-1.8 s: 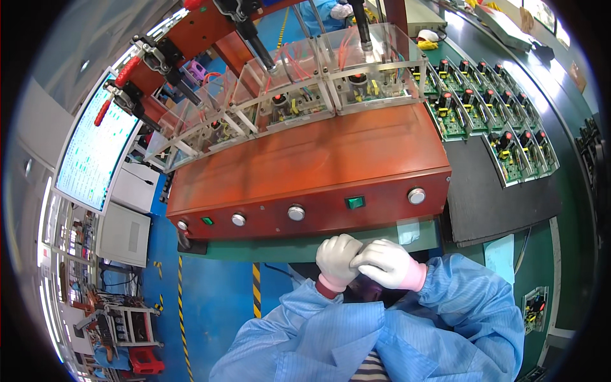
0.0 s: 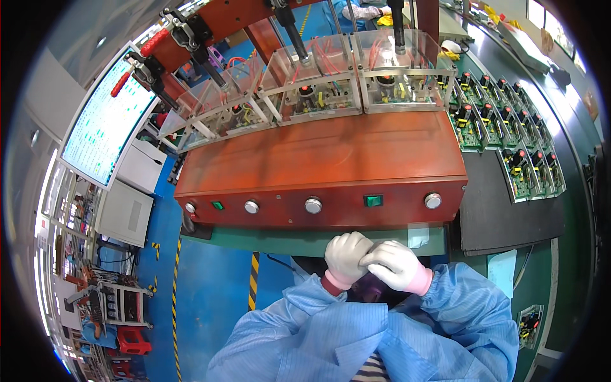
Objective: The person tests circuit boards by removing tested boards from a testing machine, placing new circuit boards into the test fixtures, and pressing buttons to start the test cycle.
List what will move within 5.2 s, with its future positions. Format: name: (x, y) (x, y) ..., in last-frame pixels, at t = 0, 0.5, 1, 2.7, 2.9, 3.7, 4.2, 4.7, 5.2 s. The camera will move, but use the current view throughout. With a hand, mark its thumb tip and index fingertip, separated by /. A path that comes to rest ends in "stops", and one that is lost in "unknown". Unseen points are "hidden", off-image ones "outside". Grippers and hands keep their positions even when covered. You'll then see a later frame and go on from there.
green circuit board in metal bracket: (399, 90) (399, 90) (399, 90) (399, 94) (399, 96) (566, 233) (543, 315) hidden hidden
green circuit board in metal bracket: (520, 175) (520, 175) (520, 175) (520, 175) (520, 175) (520, 175) (520, 175) (528, 179) (403, 117)
clear acrylic fixture cover: (402, 65) (402, 65) (402, 65) hidden (401, 49) stops

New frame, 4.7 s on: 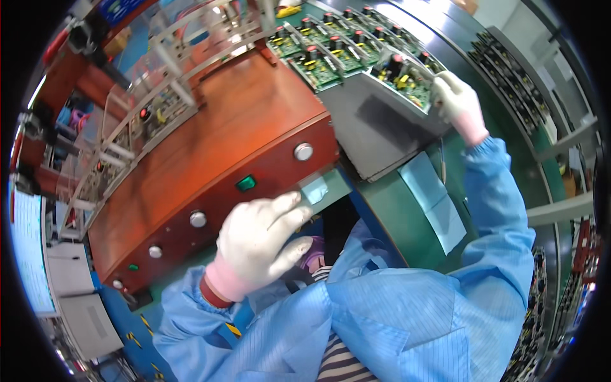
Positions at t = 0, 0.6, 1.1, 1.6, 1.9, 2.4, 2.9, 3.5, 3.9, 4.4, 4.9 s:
green circuit board in metal bracket: (403, 82) (240, 89) (219, 69) (201, 72) (235, 66) (231, 66) (230, 67) (232, 66) (224, 65) stops
green circuit board in metal bracket: (460, 83) (460, 83) (460, 83) (460, 83) (460, 83) (460, 83) (460, 83) (460, 83) (460, 83) (464, 108) (416, 110)
clear acrylic fixture cover: (212, 31) (212, 31) (212, 31) (191, 56) (230, 55) (226, 62) (227, 63) (222, 54) (217, 40) stops
left hand: (308, 241)/(305, 209) (285, 155)/(265, 109) (261, 106)/(233, 79) (246, 109)/(218, 87) (275, 115)/(251, 82) (268, 117)/(247, 84) (268, 116)/(246, 84) (267, 116)/(247, 82) (276, 153)/(257, 105) (288, 161)/(257, 108) (287, 163)/(262, 111)
right hand: (431, 79)/(425, 76) (260, 56)/(263, 64) outside (227, 9)/(218, 12) (293, 7)/(283, 11) (292, 7)/(267, 13) (279, 15)/(261, 19) (170, 27)/(170, 29) (341, 14)/(333, 0) (470, 103)/(479, 111) (429, 92)/(414, 78)

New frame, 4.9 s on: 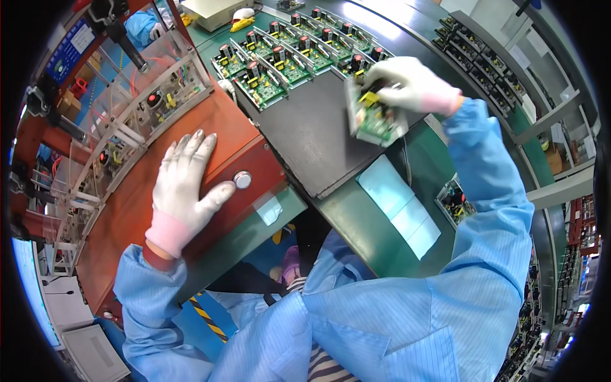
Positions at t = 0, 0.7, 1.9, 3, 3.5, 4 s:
green circuit board in metal bracket: (375, 113) (339, 121) (339, 91) stops
left hand: (236, 189)/(209, 138) (294, 276)/(290, 256) (245, 237)/(238, 234) stops
right hand: (387, 92)/(370, 79) (350, 107)/(359, 110) (239, 254)/(227, 254) unknown

